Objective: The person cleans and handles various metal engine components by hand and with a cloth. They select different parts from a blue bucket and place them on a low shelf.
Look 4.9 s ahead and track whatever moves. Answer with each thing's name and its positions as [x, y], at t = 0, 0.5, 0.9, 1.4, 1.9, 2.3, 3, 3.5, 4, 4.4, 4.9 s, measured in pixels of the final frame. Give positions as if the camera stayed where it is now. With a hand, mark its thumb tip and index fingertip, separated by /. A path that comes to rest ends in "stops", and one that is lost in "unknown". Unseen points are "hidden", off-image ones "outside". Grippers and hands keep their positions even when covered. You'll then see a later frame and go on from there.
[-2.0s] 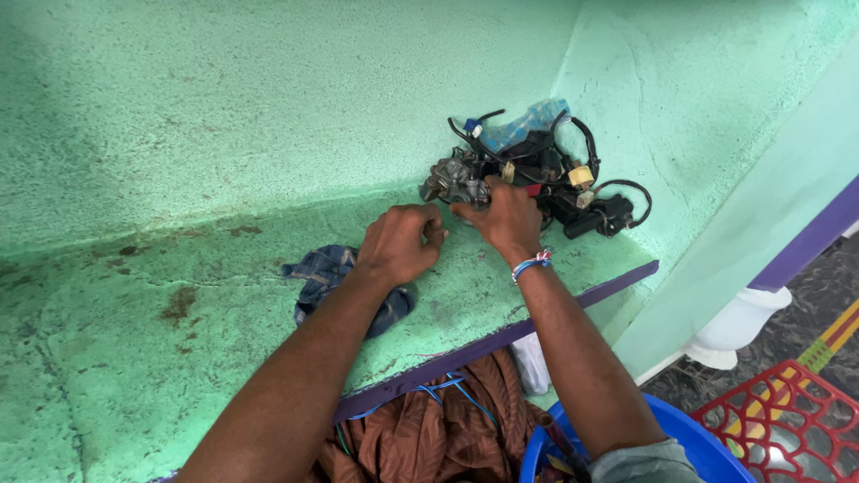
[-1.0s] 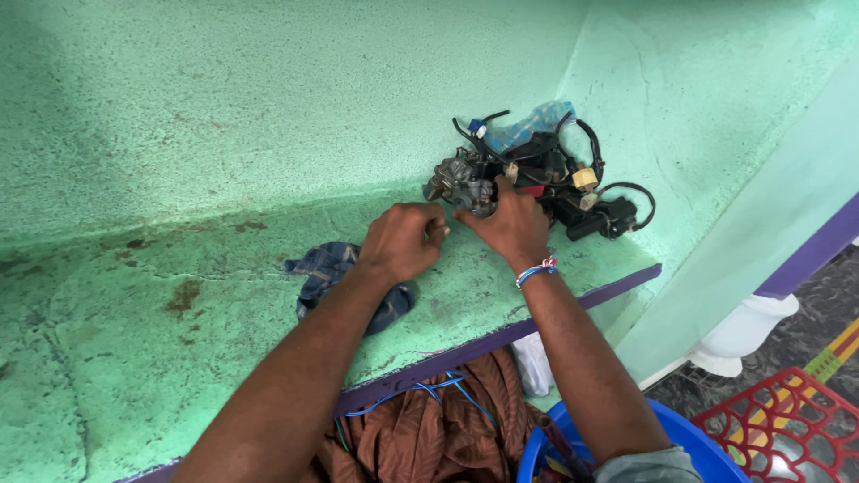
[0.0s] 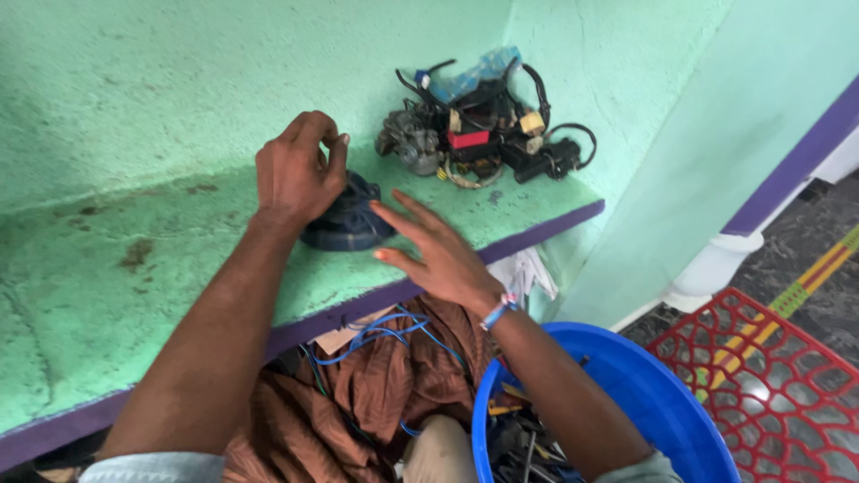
curved metal brake shoe: hidden hidden hidden [594, 409] [594, 409] [589, 408] [601, 407] [565, 386] [540, 377] [451, 239] [387, 185]
left hand: [344, 137]/[332, 136] [464, 327]/[459, 326] [517, 394]/[513, 390] [533, 414]/[538, 412] [553, 444]/[543, 428] [583, 471]/[581, 468] [592, 442]/[578, 399] [553, 409]/[547, 376] [517, 393]/[528, 355] [399, 247]/[398, 216] [379, 219]/[365, 212]
right hand: [378, 256]/[376, 206] [494, 323]/[490, 286] [596, 352]/[596, 338] [652, 367]/[646, 365] [595, 402]/[587, 377] [584, 405]/[584, 398] [628, 411]/[624, 396] [595, 387]/[591, 361] [556, 399]/[552, 361] [464, 267]/[473, 233] [400, 204]/[399, 193]

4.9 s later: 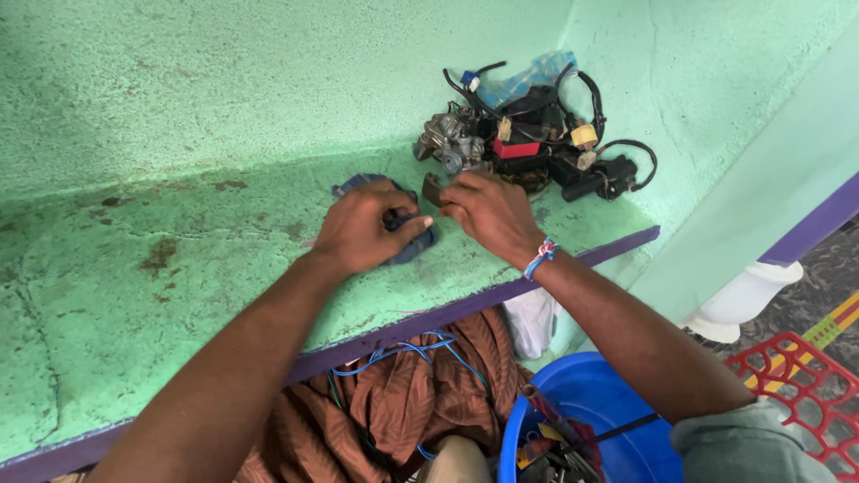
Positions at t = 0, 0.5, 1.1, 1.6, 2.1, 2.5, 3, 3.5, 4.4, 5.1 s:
curved metal brake shoe: [435, 190] [434, 181] [453, 183] stops
red-headed claw hammer: [558, 424] [558, 424] [558, 424] [558, 424] [558, 424] [558, 424] [558, 424] [558, 424] [558, 424] [610, 413]
left hand: [425, 228]/[409, 219] [424, 232]/[407, 222] [422, 218]/[408, 207] [505, 285]/[489, 275] [583, 427]/[588, 422] [555, 403]/[555, 385] [547, 411]/[540, 380] [545, 415]/[537, 380] [551, 421]/[541, 380] [624, 415]/[611, 377]
right hand: [447, 212]/[446, 200] [458, 204]/[435, 188] [469, 252]/[458, 233] [538, 339]/[539, 290] [686, 382]/[688, 371] [698, 406]/[699, 399] [637, 423]/[626, 402] [634, 427]/[631, 417] [635, 432]/[631, 426] [587, 451]/[587, 438]

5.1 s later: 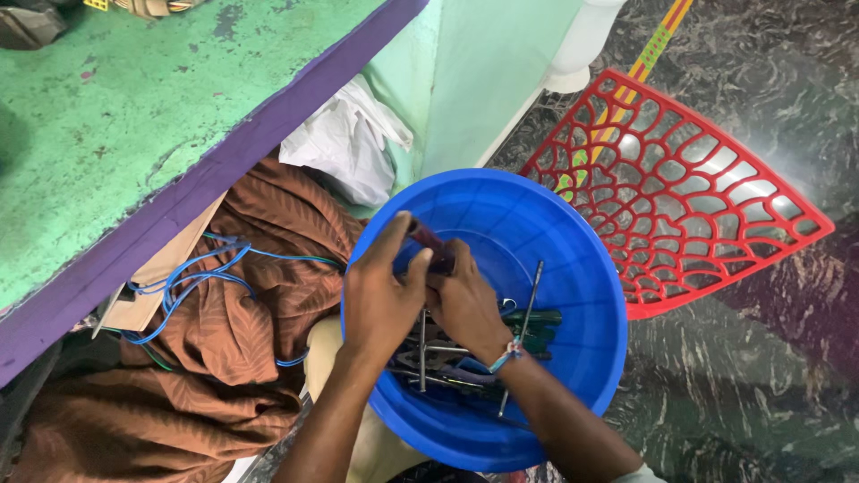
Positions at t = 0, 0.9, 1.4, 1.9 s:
red-headed claw hammer: [435, 250] [529, 293] [372, 247] [241, 115]
left hand: [424, 252]/[401, 217] [482, 310]/[469, 292] [348, 228]/[350, 211] [103, 174]/[56, 134]
right hand: [426, 296]/[424, 282] [529, 296]/[511, 267] [419, 336]/[425, 272] [352, 278]/[331, 174]

